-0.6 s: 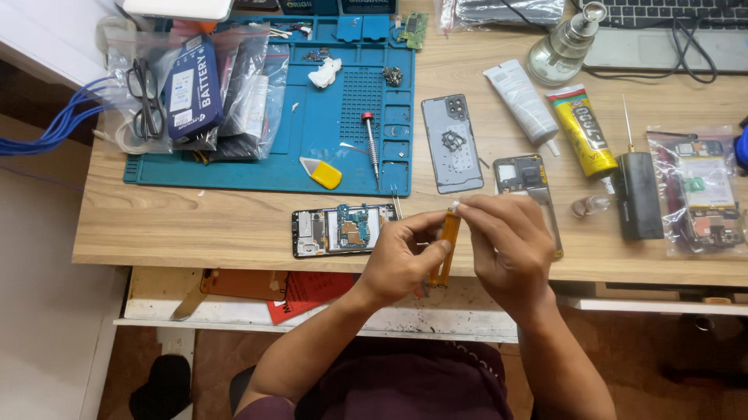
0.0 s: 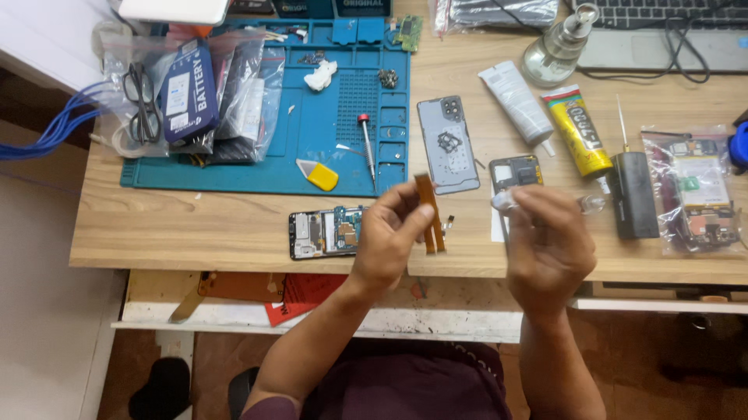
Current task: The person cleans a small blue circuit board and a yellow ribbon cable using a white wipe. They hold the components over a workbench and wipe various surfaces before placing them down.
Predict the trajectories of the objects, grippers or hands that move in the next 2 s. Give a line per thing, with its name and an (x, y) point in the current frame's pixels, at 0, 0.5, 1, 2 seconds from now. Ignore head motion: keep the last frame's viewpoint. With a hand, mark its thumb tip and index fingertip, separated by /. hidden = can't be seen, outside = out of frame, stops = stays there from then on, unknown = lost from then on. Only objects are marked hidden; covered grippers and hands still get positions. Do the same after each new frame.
yellow ribbon cable: (430, 215) (450, 215) (450, 248) (474, 235)
small crumpled white wipe: (503, 202) (490, 210) (479, 216) (476, 199)
left hand: (428, 208)/(436, 185) (436, 226)/(422, 226) (462, 247)/(460, 238) (485, 254)/(474, 238)
right hand: (516, 202)/(513, 193) (473, 213)/(469, 206) (478, 228)/(477, 229) (583, 219)/(631, 214)

